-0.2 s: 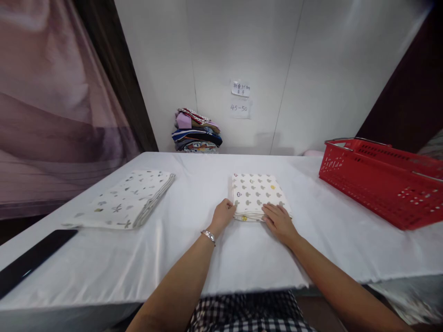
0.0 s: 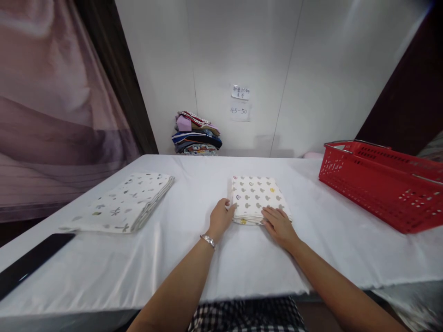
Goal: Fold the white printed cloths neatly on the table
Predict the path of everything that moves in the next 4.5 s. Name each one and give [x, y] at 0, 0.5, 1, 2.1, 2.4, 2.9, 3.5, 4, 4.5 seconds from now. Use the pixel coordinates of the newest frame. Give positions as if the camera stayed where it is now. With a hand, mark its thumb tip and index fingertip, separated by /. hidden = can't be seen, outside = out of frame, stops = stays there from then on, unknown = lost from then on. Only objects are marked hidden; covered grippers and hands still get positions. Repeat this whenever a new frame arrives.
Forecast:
folded white cloth with grey boat print: [257, 198] [255, 197] [256, 198] [262, 202] [263, 202] [249, 207] [255, 204] stops
left hand: [234, 205]/[231, 202] [249, 219]/[249, 206] [237, 204]/[237, 200] [233, 194]/[230, 183] [231, 190]/[235, 185] [216, 207]/[218, 204] [237, 213]/[237, 203] [243, 202]/[240, 195] [258, 195]/[253, 186]
right hand: [265, 221]/[260, 213] [272, 207]/[269, 200] [280, 203]/[279, 198] [289, 197]/[291, 193] [288, 196]/[291, 193] [276, 202]/[272, 193] [258, 236]/[248, 219] [259, 238]/[248, 221] [259, 240]/[248, 221]

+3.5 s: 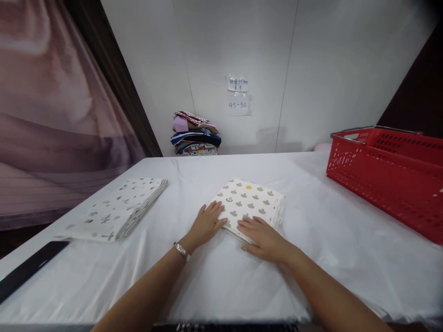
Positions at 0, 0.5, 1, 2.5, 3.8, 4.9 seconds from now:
left hand: [225, 220]/[227, 208] [233, 207]/[232, 198] [251, 198]/[248, 187] [224, 195]/[219, 195] [220, 232]/[224, 228] [219, 232]/[224, 232]
right hand: [243, 249]/[235, 227] [243, 251]/[234, 231] [243, 254]/[234, 230] [266, 207]/[266, 199] [268, 246]/[263, 239] [272, 246]/[265, 241]

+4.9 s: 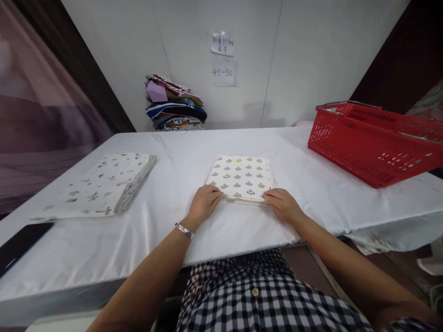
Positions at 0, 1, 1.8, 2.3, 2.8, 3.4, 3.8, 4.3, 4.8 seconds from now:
left hand: [222, 196]/[225, 196] [223, 196]/[226, 197] [233, 198]/[235, 188] [232, 197]/[236, 189] [211, 184]/[210, 178] [220, 191]/[214, 181] [217, 180]/[213, 174] [229, 168]/[221, 160] [239, 166]/[234, 158]
right hand: [267, 201]/[260, 199] [268, 199]/[262, 199] [250, 191]/[248, 184] [251, 174]/[251, 167] [265, 181]/[266, 172] [247, 178]/[244, 168] [239, 183]/[236, 175] stops

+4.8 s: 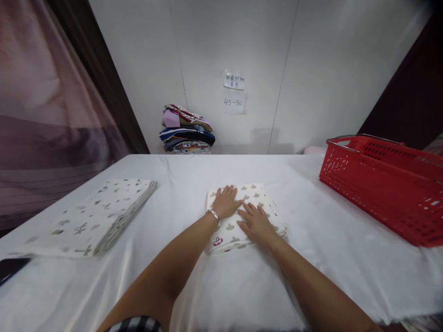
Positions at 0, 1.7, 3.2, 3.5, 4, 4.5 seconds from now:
folded white cloth with grey boat print: [244, 214] [241, 213] [224, 205] stops
left hand: [242, 201]/[237, 190] [218, 205]/[207, 198] [222, 233]/[224, 219] stops
right hand: [239, 222]/[237, 212] [266, 212]/[269, 197] [220, 198]/[220, 189] [216, 196]/[217, 187] [204, 200]/[204, 190] [225, 191]/[224, 184]

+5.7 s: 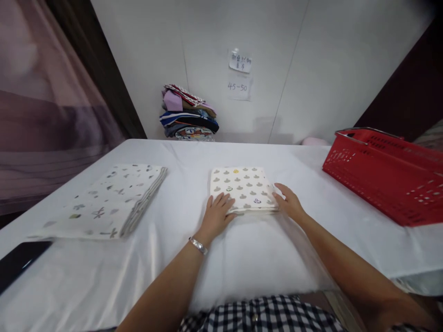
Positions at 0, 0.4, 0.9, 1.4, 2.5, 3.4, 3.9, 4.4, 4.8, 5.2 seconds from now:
left hand: [235, 214]/[235, 201] [235, 209]/[237, 206] [237, 211]/[240, 209] [238, 209]/[239, 209] [238, 210]/[240, 210] [238, 210]/[240, 210] [238, 210]/[240, 211] [239, 211]/[244, 208] [235, 209]/[239, 208] [229, 209]/[232, 203]
right hand: [274, 195]/[272, 186] [270, 208]/[264, 204] [272, 210]/[265, 207] [273, 204]/[265, 203] [278, 205]/[272, 202] [281, 206]/[272, 203] [267, 211]/[257, 204] [257, 214]/[248, 204] [243, 219]/[236, 205] [255, 190]/[254, 182]

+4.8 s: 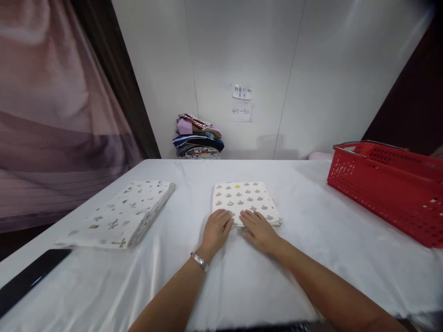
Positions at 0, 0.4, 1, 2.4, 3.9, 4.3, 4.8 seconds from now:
folded white cloth with grey boat print: [243, 203] [243, 203] [243, 203] [242, 206] [250, 214] [250, 213] [241, 196]
left hand: [235, 222]/[239, 221] [230, 222]/[233, 216] [233, 207]/[230, 198] [223, 192]/[218, 184] [225, 215]/[216, 212] [228, 205]/[219, 202] [222, 200]/[214, 195]
right hand: [243, 233]/[237, 218] [257, 204]/[256, 196] [249, 199]/[250, 189] [264, 192]/[264, 193] [270, 206]/[276, 195] [265, 200]/[270, 191] [264, 198]/[267, 191]

